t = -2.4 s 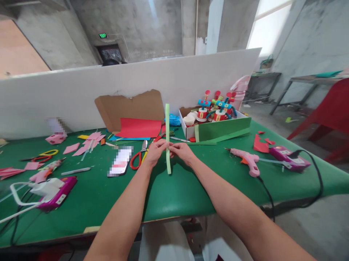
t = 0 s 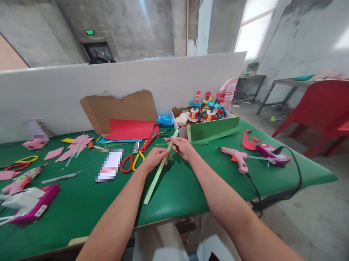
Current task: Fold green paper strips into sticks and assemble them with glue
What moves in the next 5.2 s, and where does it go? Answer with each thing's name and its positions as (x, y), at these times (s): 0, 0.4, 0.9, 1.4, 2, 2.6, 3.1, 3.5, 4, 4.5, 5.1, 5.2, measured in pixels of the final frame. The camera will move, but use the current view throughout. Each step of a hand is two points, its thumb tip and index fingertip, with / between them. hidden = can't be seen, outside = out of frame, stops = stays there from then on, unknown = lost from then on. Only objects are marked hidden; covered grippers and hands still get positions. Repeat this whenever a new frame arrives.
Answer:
light green paper strip: (162, 163) (163, 165) (162, 167) (162, 166) (161, 168) (162, 166) (161, 166) (162, 163) (172, 149) (184, 136) (181, 119) (187, 127)
left hand: (172, 150)/(171, 158) (173, 150)/(170, 159) (173, 151)/(171, 159) (173, 151)/(171, 159) (173, 155)/(171, 163) (172, 150)/(170, 158) (173, 153)/(171, 160) (171, 150)/(170, 157) (173, 155)/(172, 162) (167, 154)/(166, 161) (160, 146)/(160, 153) (162, 148)/(163, 155)
right hand: (169, 136)/(167, 141) (169, 137)/(169, 140) (170, 135)/(170, 139) (172, 132)/(172, 138) (178, 128)/(175, 136) (165, 142)/(166, 146) (175, 132)/(172, 138) (181, 128)/(178, 133) (177, 131)/(174, 137) (193, 123)/(188, 128) (174, 138)/(171, 129) (169, 140)/(166, 133)

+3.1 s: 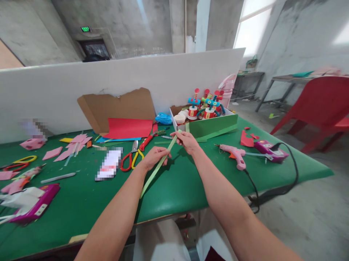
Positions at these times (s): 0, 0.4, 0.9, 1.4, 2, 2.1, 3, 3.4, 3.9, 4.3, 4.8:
light green paper strip: (160, 164) (161, 161) (171, 147) (183, 134) (179, 116) (185, 124) (173, 124) (174, 134) (177, 144) (179, 147) (176, 144)
left hand: (171, 150)/(170, 158) (170, 148)/(169, 155) (172, 153)/(171, 160) (166, 152)/(165, 158) (158, 144)/(159, 151) (161, 146)/(161, 152) (169, 147)/(170, 150) (171, 152)/(167, 160) (172, 163)/(167, 170) (171, 165)/(166, 172) (172, 158)/(168, 166)
right hand: (173, 130)/(171, 135) (180, 125)/(176, 131) (175, 128)/(172, 134) (192, 120)/(187, 125) (172, 135)/(169, 127) (167, 138)/(164, 131) (167, 139)/(170, 141) (171, 133)/(171, 136) (186, 124)/(186, 127) (194, 121)/(194, 124) (180, 127)/(180, 131)

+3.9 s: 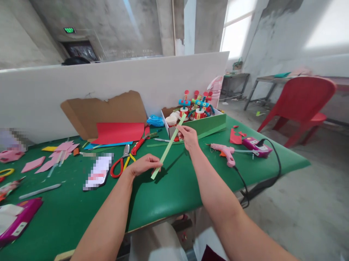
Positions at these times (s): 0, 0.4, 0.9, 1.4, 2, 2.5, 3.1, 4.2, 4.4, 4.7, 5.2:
light green paper strip: (169, 146) (170, 148) (168, 145) (162, 170) (163, 191) (168, 153) (173, 126) (166, 129) stops
red and yellow handled scissors: (124, 160) (124, 160) (124, 160) (127, 158) (138, 212) (150, 191) (152, 146) stops
left hand: (165, 165)/(160, 172) (163, 167)/(159, 175) (164, 160)/(161, 169) (129, 163)/(123, 159) (143, 214)/(140, 196) (155, 199)/(155, 177) (152, 154)/(154, 142) (151, 157)/(155, 145) stops
right hand: (177, 125)/(177, 128) (184, 122)/(185, 125) (171, 128)/(171, 132) (153, 151)/(156, 154) (167, 180)/(171, 180) (166, 155)/(170, 155) (173, 126)/(175, 128) (164, 130)/(166, 132) stops

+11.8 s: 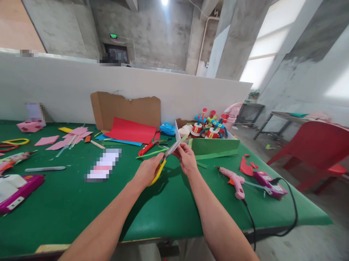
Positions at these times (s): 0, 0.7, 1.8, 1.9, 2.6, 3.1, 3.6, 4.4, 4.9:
light green paper strip: (179, 143) (181, 143) (180, 144) (180, 144) (180, 145) (179, 145) (187, 135) (159, 150) (160, 156)
red and yellow handled scissors: (164, 158) (164, 159) (165, 158) (165, 158) (165, 159) (165, 159) (151, 156) (149, 162) (149, 162)
left hand: (159, 165)/(164, 159) (159, 166)/(164, 159) (159, 166)/(165, 158) (159, 166)/(165, 159) (159, 166)/(165, 158) (162, 165)/(166, 160) (150, 159)/(148, 155) (165, 144)/(169, 141) (167, 153)/(167, 144)
right hand: (176, 145)/(178, 146) (184, 141)/(185, 142) (181, 142)/(182, 144) (181, 142)/(182, 144) (180, 143)/(180, 144) (179, 143)/(179, 145) (210, 139)/(210, 144) (188, 140)/(189, 143) (178, 145)/(177, 148)

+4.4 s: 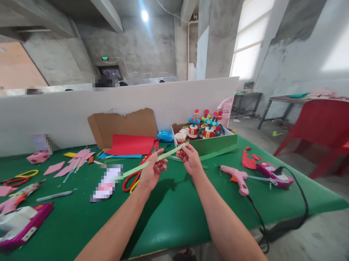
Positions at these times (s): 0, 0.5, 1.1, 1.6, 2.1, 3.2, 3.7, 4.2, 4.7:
light green paper strip: (155, 159) (157, 165) (160, 191) (150, 191) (149, 168) (158, 179) (156, 174) (158, 171) (160, 173)
dark green paper strip: (179, 159) (179, 159) (179, 159) (179, 159) (178, 161) (165, 207) (163, 189) (163, 190) (175, 188)
left hand: (159, 152)/(164, 149) (163, 161)/(163, 152) (171, 173)/(170, 182) (164, 177)/(161, 187) (153, 157)/(155, 163) (172, 173)/(170, 180) (170, 168)/(165, 176) (171, 167)/(165, 173) (159, 159)/(160, 160)
right hand: (181, 145)/(183, 147) (171, 151)/(172, 154) (164, 158)/(169, 163) (173, 154)/(174, 161) (183, 163)/(185, 162) (162, 159)/(165, 159) (159, 165)/(165, 166) (163, 161)/(167, 163) (173, 151)/(178, 154)

